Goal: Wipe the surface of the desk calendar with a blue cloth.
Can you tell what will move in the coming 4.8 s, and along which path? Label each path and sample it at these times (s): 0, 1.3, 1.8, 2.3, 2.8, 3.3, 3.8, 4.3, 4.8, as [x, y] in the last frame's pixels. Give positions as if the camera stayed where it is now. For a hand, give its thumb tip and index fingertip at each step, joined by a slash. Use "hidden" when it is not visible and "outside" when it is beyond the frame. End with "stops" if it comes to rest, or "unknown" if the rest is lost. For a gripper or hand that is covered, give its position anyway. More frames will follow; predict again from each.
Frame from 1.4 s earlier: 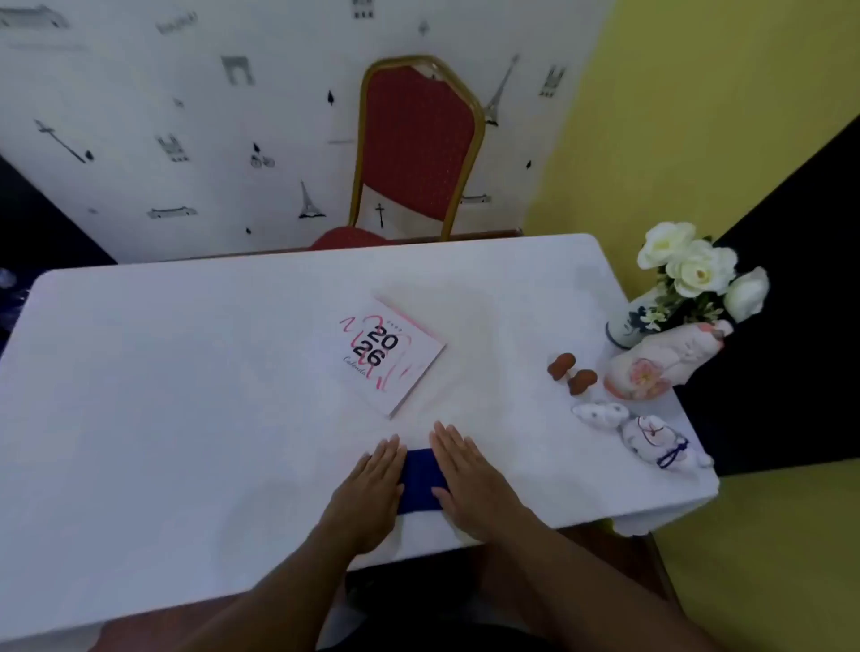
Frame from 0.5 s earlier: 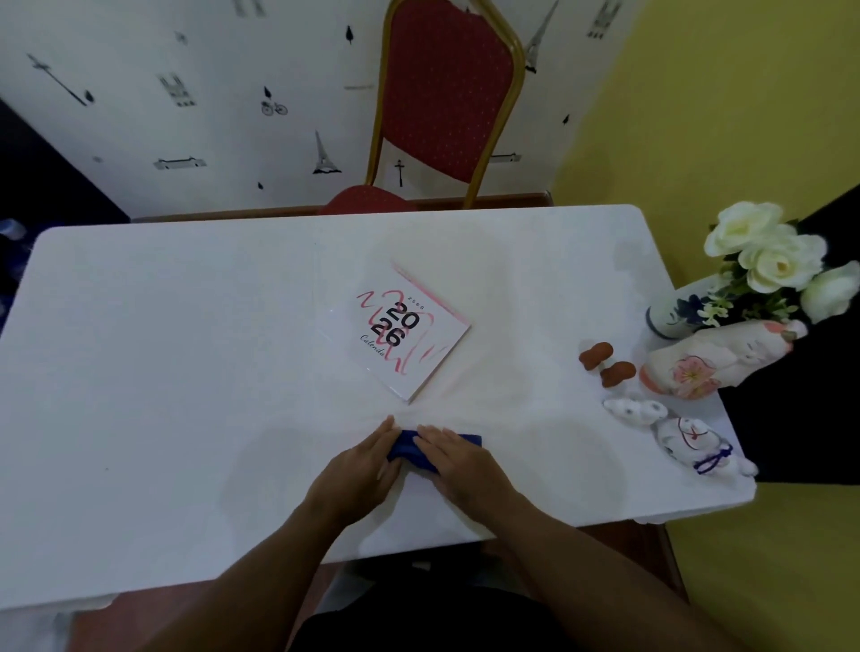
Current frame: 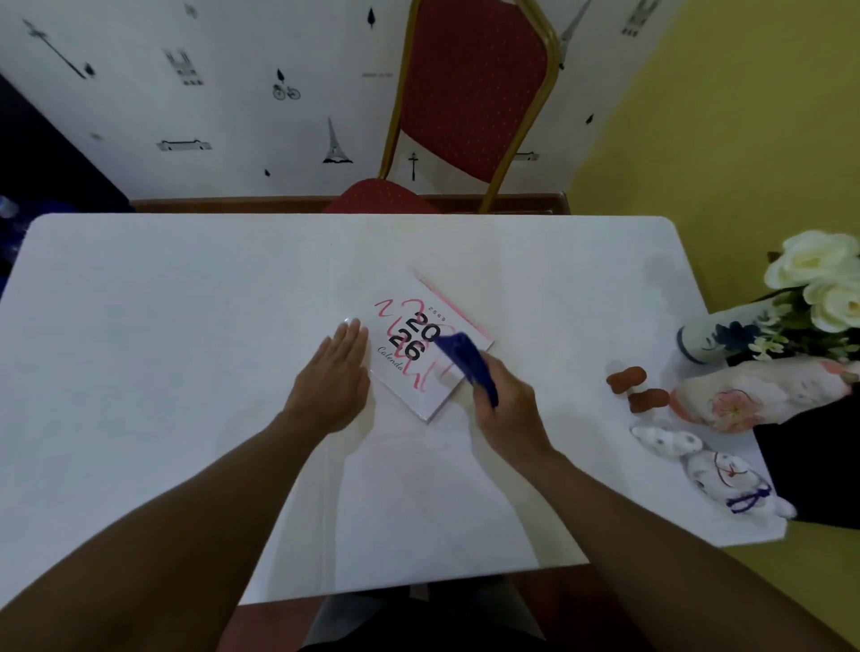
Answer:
folded blue cloth: [470, 364] [429, 371] [444, 337] [427, 372] [432, 359] [438, 339] [439, 404] [435, 328] [408, 399]
right hand: [486, 387]/[472, 348] [425, 396]/[389, 364] [435, 350]/[414, 318] [445, 369]/[422, 346] [426, 374]/[396, 346] [456, 351]/[432, 318] [428, 424]/[403, 390] [458, 350]/[431, 316] [421, 402]/[394, 384]

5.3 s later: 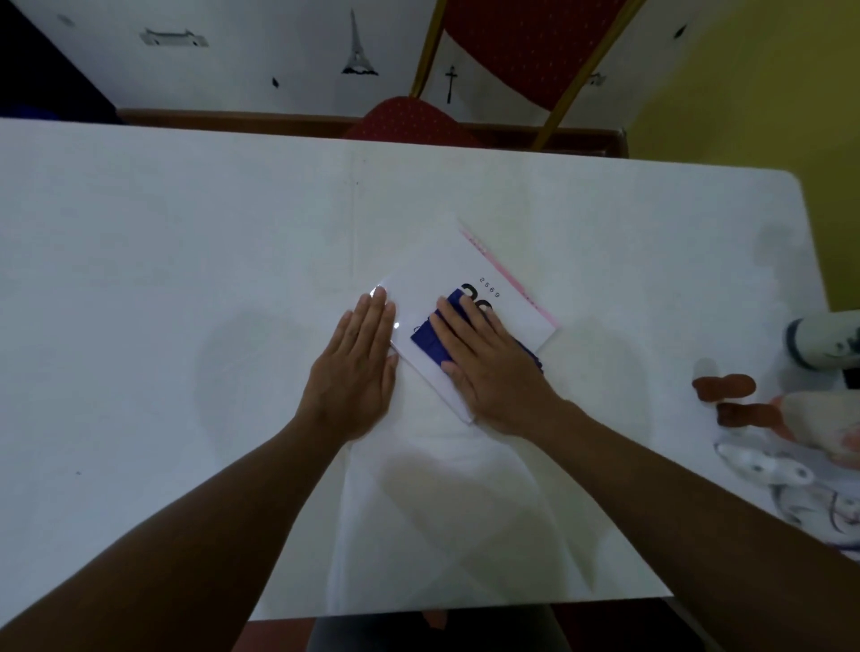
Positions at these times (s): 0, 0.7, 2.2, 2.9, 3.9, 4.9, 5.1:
folded blue cloth: [473, 347] [476, 386] [462, 284] [457, 280] [469, 335] [483, 421] [485, 431]
left hand: [388, 352]/[383, 304] [390, 353]/[384, 304] [389, 353]/[383, 304] [390, 354]/[382, 305] [390, 354]/[382, 306] [440, 406]/[443, 397] [436, 434]/[440, 424]
right hand: [451, 356]/[444, 312] [466, 402]/[445, 360] [442, 289]/[441, 244] [440, 290]/[437, 244] [449, 347]/[433, 304] [504, 417]/[498, 397] [520, 449]/[509, 438]

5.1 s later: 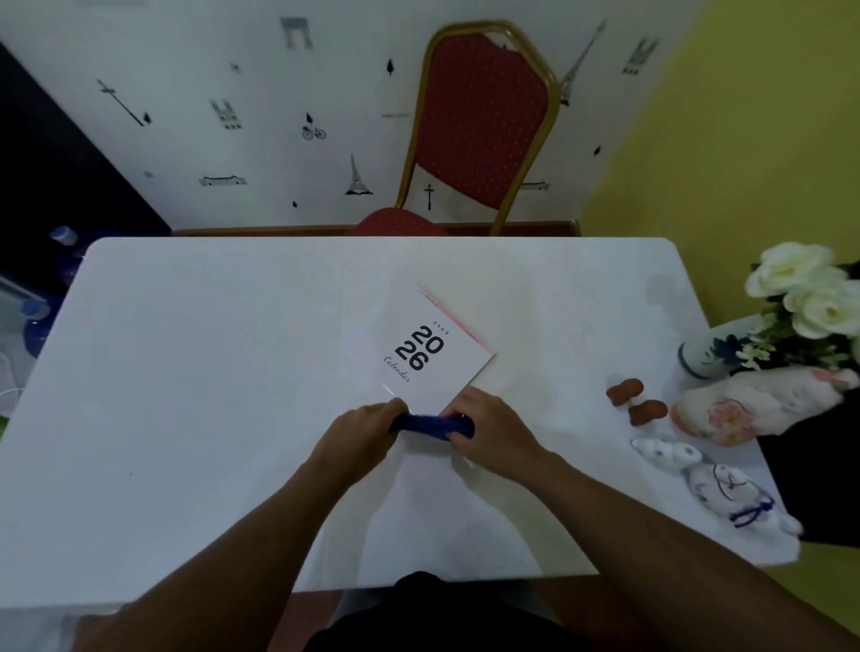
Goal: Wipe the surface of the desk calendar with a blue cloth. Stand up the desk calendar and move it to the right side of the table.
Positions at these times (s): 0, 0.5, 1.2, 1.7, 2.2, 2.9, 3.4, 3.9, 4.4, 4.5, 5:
folded blue cloth: [434, 426] [435, 478] stops
left hand: [395, 424]/[399, 420] [395, 488]/[404, 453] [377, 356]/[374, 322] [384, 353]/[364, 325] [379, 344]/[352, 311] [379, 370]/[366, 336] [356, 382]/[366, 346] [358, 386]/[364, 351] [359, 388]/[363, 352] [360, 388]/[363, 352] [350, 392]/[362, 349]
right hand: [458, 434]/[449, 426] [449, 500]/[439, 462] [453, 399]/[465, 387] [467, 394]/[461, 383] [475, 371]/[463, 340] [482, 365]/[488, 330] [499, 381]/[475, 363] stops

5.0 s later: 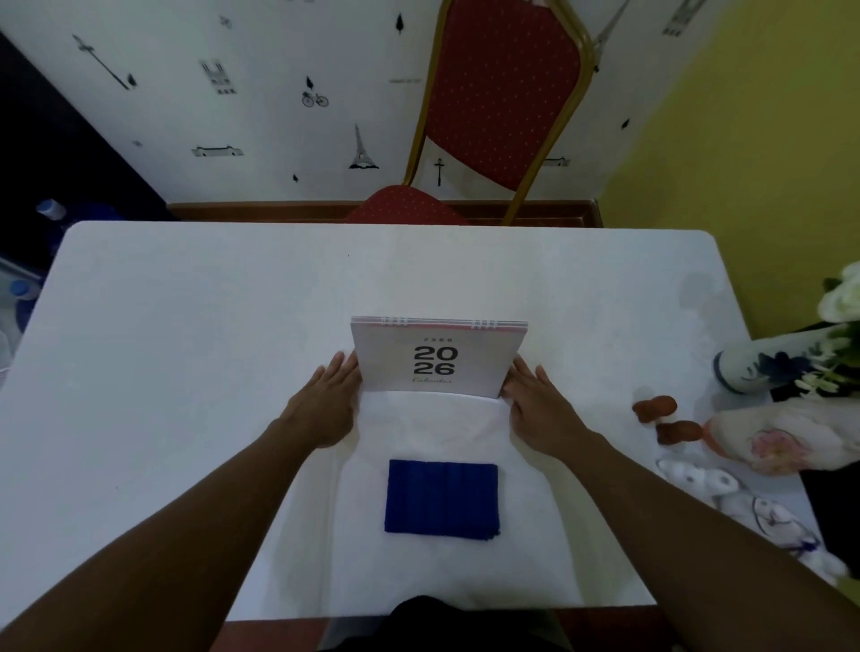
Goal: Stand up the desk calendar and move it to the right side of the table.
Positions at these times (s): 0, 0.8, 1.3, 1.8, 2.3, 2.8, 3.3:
white 2026 desk calendar: [437, 358] [459, 357] [618, 325] [670, 332] [669, 333] [686, 340] [688, 341]
left hand: [352, 402]/[366, 353] [414, 396]/[407, 319] [568, 338]/[568, 269] [628, 342]/[631, 281] [600, 345]/[616, 287] [620, 346]/[634, 285] [625, 350]/[640, 289]
right hand: [512, 399]/[490, 376] [525, 396]/[515, 336] [676, 381]/[683, 324] [708, 391]/[741, 342] [694, 408]/[720, 363] [694, 415]/[728, 377] [700, 420]/[722, 381]

